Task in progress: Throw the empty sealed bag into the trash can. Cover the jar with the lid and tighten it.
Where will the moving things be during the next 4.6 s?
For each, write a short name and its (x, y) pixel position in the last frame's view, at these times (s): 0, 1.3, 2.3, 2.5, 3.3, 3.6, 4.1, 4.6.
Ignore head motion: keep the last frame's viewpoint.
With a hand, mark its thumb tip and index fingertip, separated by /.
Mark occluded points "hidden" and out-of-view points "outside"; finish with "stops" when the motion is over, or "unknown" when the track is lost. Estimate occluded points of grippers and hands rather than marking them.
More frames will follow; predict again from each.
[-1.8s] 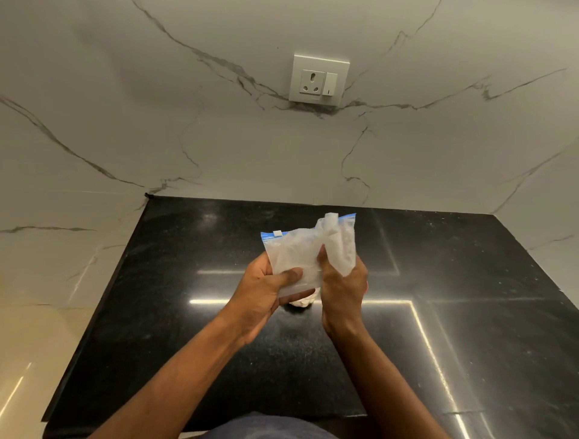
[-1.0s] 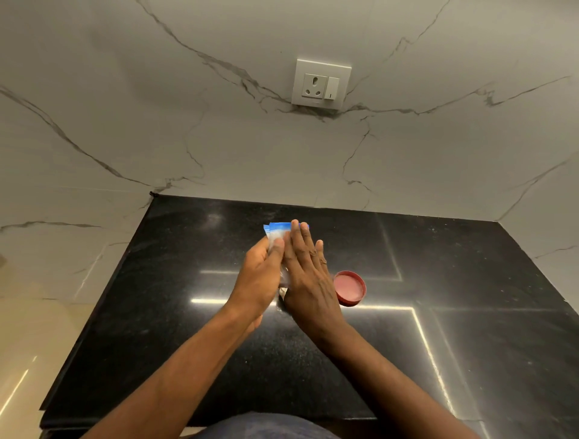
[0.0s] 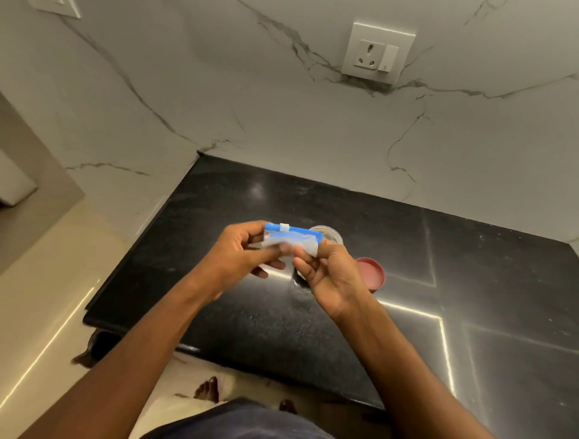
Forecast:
translucent zip bag with blue seal: (292, 240) (64, 332) (129, 345) (129, 345) (129, 345) (129, 345) hidden hidden
clear textured jar with white contents: (322, 241) (322, 241) (322, 241) (322, 241) (322, 241) (322, 241) (321, 254) (318, 253)
red round jar lid: (369, 274) (369, 274) (369, 274) (369, 274) (369, 274) (369, 274) (354, 275) (340, 228)
left hand: (289, 247)/(292, 231) outside/(2, 356) (49, 382)/(50, 380) outside (133, 312)/(140, 300) (252, 287)/(251, 263) (331, 279)/(316, 234) (327, 276)/(315, 239)
right hand: (308, 250)/(301, 237) (41, 343)/(49, 340) (90, 366)/(98, 359) (30, 371)/(38, 365) (172, 305)/(175, 304) (287, 289)/(289, 289) (349, 290)/(348, 261) (330, 241)/(349, 248)

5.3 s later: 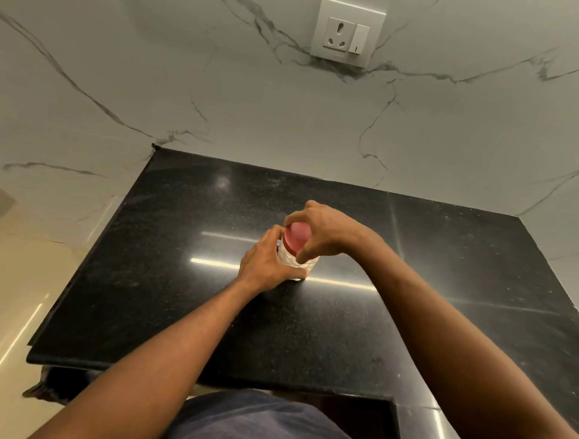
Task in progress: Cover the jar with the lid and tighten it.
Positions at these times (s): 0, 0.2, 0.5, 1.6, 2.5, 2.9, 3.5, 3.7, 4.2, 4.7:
right hand: (294, 258)/(285, 220) (301, 259)/(280, 225) (301, 259)/(279, 225) (299, 263)/(281, 224) (302, 263)/(282, 222) (273, 242)/(310, 233) (296, 215)/(316, 225) (305, 263)/(278, 242) (304, 265)/(281, 232) (305, 268)/(280, 236)

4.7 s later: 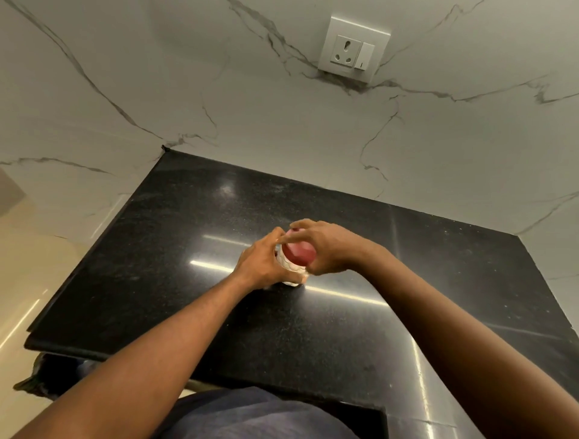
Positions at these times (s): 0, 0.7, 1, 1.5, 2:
clear textured jar with white contents: (292, 266) (293, 266) (291, 269) (293, 258) (273, 218)
red round jar lid: (299, 249) (296, 240) (297, 244) (298, 236) (276, 197)
left hand: (308, 279)/(292, 242) (309, 279)/(288, 246) (307, 278)/(289, 244) (293, 274)/(283, 237) (265, 230)/(260, 200)
right hand: (302, 271)/(279, 238) (277, 249)/(311, 233) (283, 256)/(300, 219) (280, 262)/(308, 231) (261, 220)/(289, 199)

